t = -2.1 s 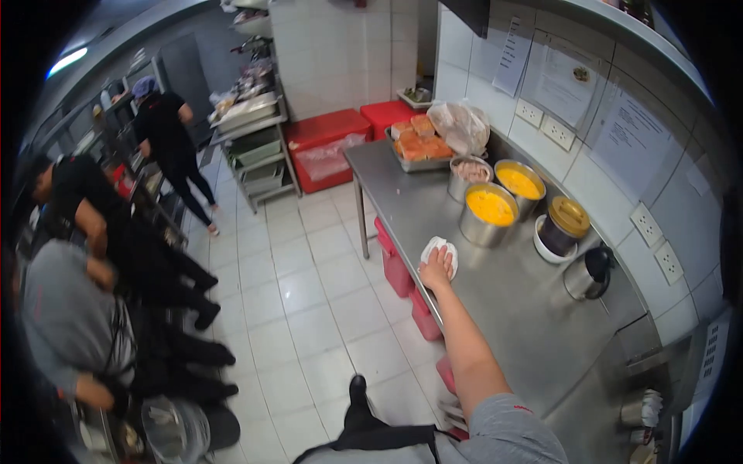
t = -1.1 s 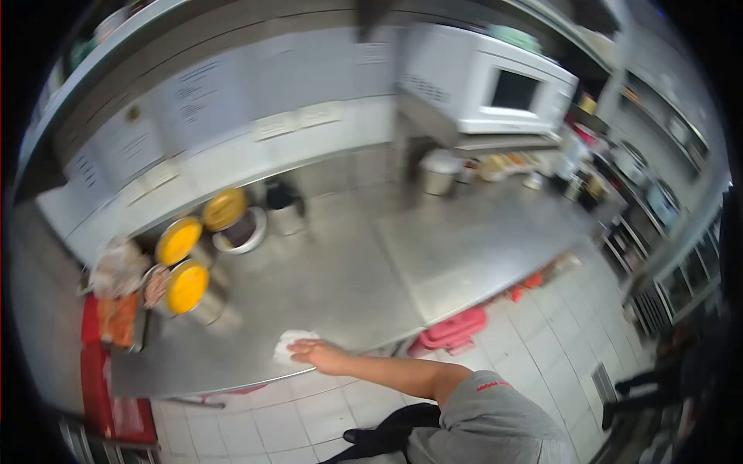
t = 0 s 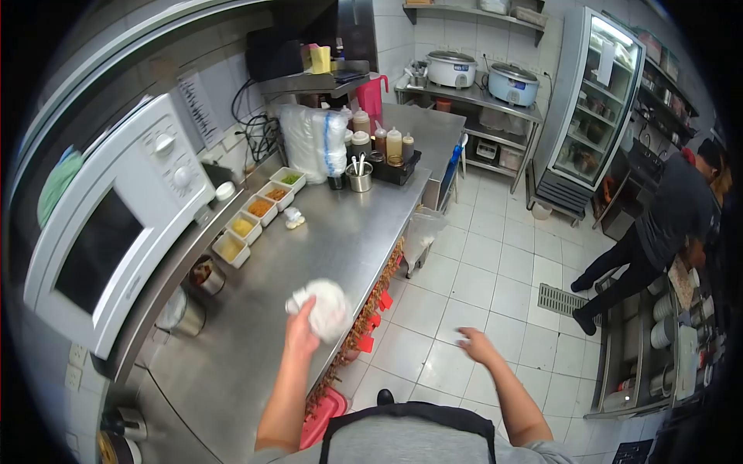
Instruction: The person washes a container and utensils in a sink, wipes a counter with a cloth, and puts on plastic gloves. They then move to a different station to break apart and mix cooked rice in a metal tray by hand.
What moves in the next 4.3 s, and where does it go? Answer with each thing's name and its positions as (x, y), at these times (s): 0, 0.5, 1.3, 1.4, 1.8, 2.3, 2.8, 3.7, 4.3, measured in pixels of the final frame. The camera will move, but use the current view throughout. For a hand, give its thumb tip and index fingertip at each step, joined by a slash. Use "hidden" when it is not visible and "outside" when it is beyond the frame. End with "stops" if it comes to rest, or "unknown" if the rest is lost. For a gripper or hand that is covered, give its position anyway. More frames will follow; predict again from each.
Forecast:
white cloth: (322, 309) (352, 226) (357, 217) stops
white paper tub: hidden hidden hidden hidden hidden hidden (447, 210) (479, 201) (484, 198)
clear plastic glove: hidden hidden hidden hidden hidden hidden hidden (485, 181) (497, 153)
left hand: (312, 298)/(317, 290) (377, 248)/(355, 239) (459, 157)/(457, 140) (453, 162)/(449, 145) (449, 167)/(443, 154) (445, 164)/(442, 154) (444, 172)/(441, 159) (461, 175)/(470, 192) (463, 173)/(477, 185)
right hand: (458, 343)/(458, 331) (521, 402)/(520, 406) (495, 239)/(498, 245) (496, 239)/(500, 244) (475, 226)/(476, 229) (432, 215)/(426, 217) (453, 213)/(453, 214) (489, 182)/(481, 179) (503, 137)/(501, 140)

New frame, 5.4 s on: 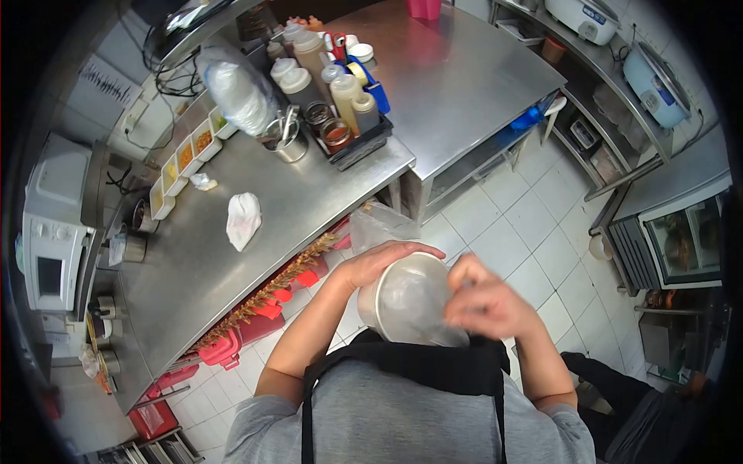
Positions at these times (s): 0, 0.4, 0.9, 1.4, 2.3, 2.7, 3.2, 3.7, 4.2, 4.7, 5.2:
white paper tub: (406, 297) (450, 244) (508, 229) (472, 217) hidden hidden hidden hidden hidden hidden hidden
clear plastic glove: (427, 304) (592, 240) (554, 264) (480, 247) (477, 215) (491, 213) (320, 255) (288, 288) (258, 272) (391, 280) (481, 169)
clear plastic glove: hidden hidden hidden hidden hidden hidden hidden hidden (349, 247) (439, 299) (497, 256)
left hand: (413, 240)/(441, 255) (434, 200)/(457, 204) (499, 184)/(503, 178) (460, 159)/(468, 137) (463, 153)/(471, 133) (452, 181)/(443, 166) (268, 250)/(268, 244) (255, 271)/(260, 265) (230, 286)/(213, 273) (389, 280)/(394, 276) (462, 134)/(470, 129)
right hand: (452, 324)/(452, 318) (608, 193)/(606, 191) (529, 224)/(529, 225) (482, 226)/(482, 228) (486, 210)/(483, 204) (501, 211)/(498, 196) (383, 239)/(382, 226) (273, 279)/(276, 265) (361, 226)/(354, 208) (408, 287)/(391, 267) (502, 242)/(512, 236)

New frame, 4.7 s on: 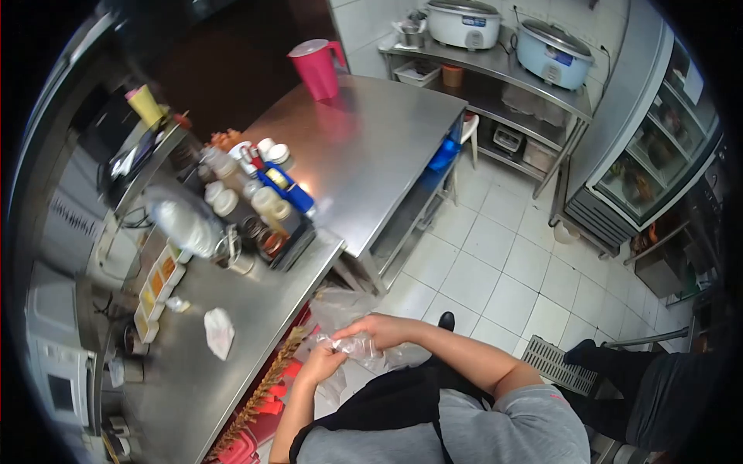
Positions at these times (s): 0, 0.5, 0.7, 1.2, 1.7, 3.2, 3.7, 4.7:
clear plastic glove: (348, 351) (402, 228) (408, 231) (394, 242) hidden (403, 225) (363, 296) (197, 402)
clear plastic glove: (395, 355) (461, 291) (445, 260) hidden hidden hidden hidden hidden
left hand: (349, 352)/(352, 348) (376, 203)/(382, 195) (373, 215)/(380, 207) (375, 231)/(364, 226) unknown
right hand: (363, 353)/(343, 341) (461, 277)/(469, 267) (439, 272)/(445, 254) (402, 234)/(399, 222) (400, 234)/(396, 225) (437, 303)/(434, 295) (391, 267)/(388, 257) (192, 355)/(184, 343)

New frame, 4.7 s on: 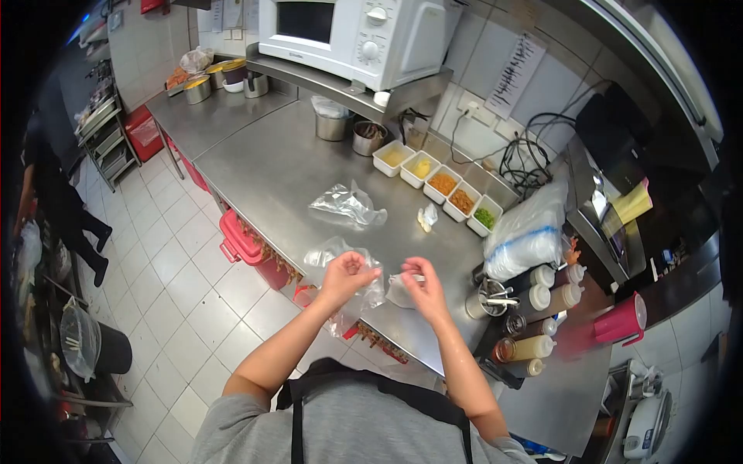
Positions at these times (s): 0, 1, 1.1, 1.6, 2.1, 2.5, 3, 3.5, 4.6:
clear plastic glove: (342, 278) (379, 235) (389, 205) (464, 201) (484, 216) (498, 223) (489, 231) (484, 232) (483, 231)
left hand: (377, 270)/(367, 267) (405, 220)/(413, 218) (426, 224)/(429, 221) (448, 238)/(446, 224) (453, 257)/(454, 253) (460, 265)/(462, 261) (462, 282)/(464, 279) (472, 271)/(474, 263) (474, 263)/(486, 249)
right hand: (402, 279)/(412, 262) (397, 219)/(389, 212) (401, 212)/(395, 204) (491, 197)/(465, 177) (516, 213)/(502, 193) (534, 225)/(521, 195) (531, 234)/(516, 206) (525, 231)/(508, 203) (519, 226)/(501, 207)

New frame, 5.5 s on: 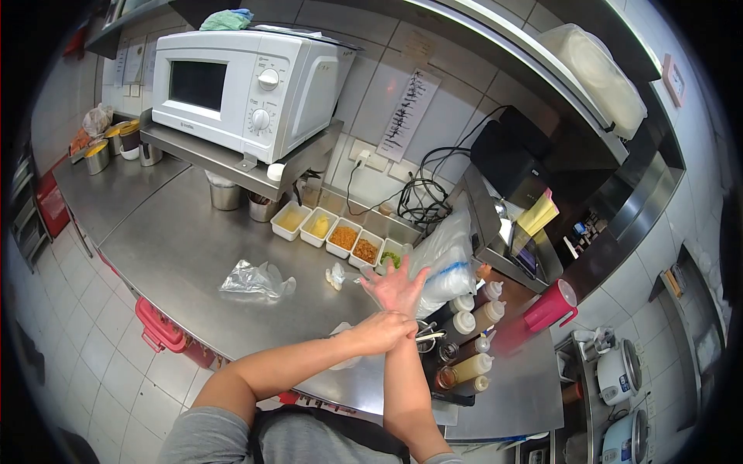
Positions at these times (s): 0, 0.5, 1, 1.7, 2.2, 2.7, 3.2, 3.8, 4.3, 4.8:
clear plastic glove: (395, 288) (399, 282) (408, 279) (409, 284) (421, 283) (417, 292) hidden hidden hidden hidden
clear plastic glove: (257, 282) (257, 282) (257, 282) (257, 282) (257, 282) (257, 282) (257, 282) (310, 332) (300, 302) (308, 288)
left hand: (400, 335)/(407, 333) (403, 337)/(407, 336) (405, 334)/(409, 333) (406, 348)/(415, 339) (431, 325)/(417, 285) (400, 333)/(386, 342) (236, 284)/(226, 271) (307, 340)/(291, 335) (296, 288)/(303, 283) (299, 267)/(318, 260)
right hand: (428, 267)/(400, 253) (435, 264)/(414, 248) (443, 264)/(418, 243) (448, 268)/(424, 240) (464, 278)/(446, 242) (464, 285)/(451, 244) (336, 341)/(345, 317) (320, 332)/(328, 338) (342, 280)/(348, 264) (338, 263)/(337, 254)

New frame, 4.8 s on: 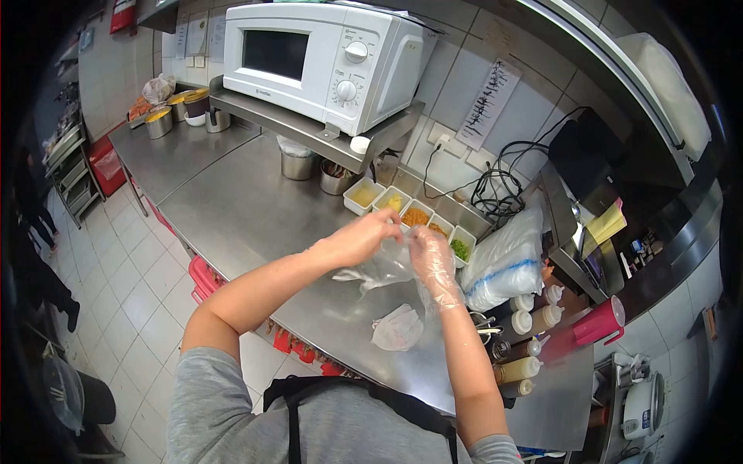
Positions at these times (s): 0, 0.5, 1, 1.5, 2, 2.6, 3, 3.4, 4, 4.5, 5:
clear plastic glove: (381, 264) (380, 263) (363, 280) (358, 283) (345, 269) (333, 274) (344, 265) (347, 265) (348, 247) (352, 246) (339, 226)
left hand: (376, 242)/(397, 238) (331, 305)/(341, 279) (348, 295)/(354, 289) (335, 268)/(361, 272) (322, 248)/(358, 251) (332, 248)/(339, 248) (330, 239)/(357, 246) (331, 235)/(365, 238) (357, 222)/(365, 225) (363, 213)/(363, 218) (351, 192)/(366, 197)
right hand: (414, 243)/(414, 234) (388, 295)/(391, 292) (356, 313)/(358, 309) (346, 317)/(346, 313) (346, 317)/(347, 315) (336, 318)/(337, 317) (329, 298)/(337, 300) (323, 309)/(326, 315) (330, 298)/(340, 309) (328, 295)/(336, 304) (313, 274)/(320, 284)

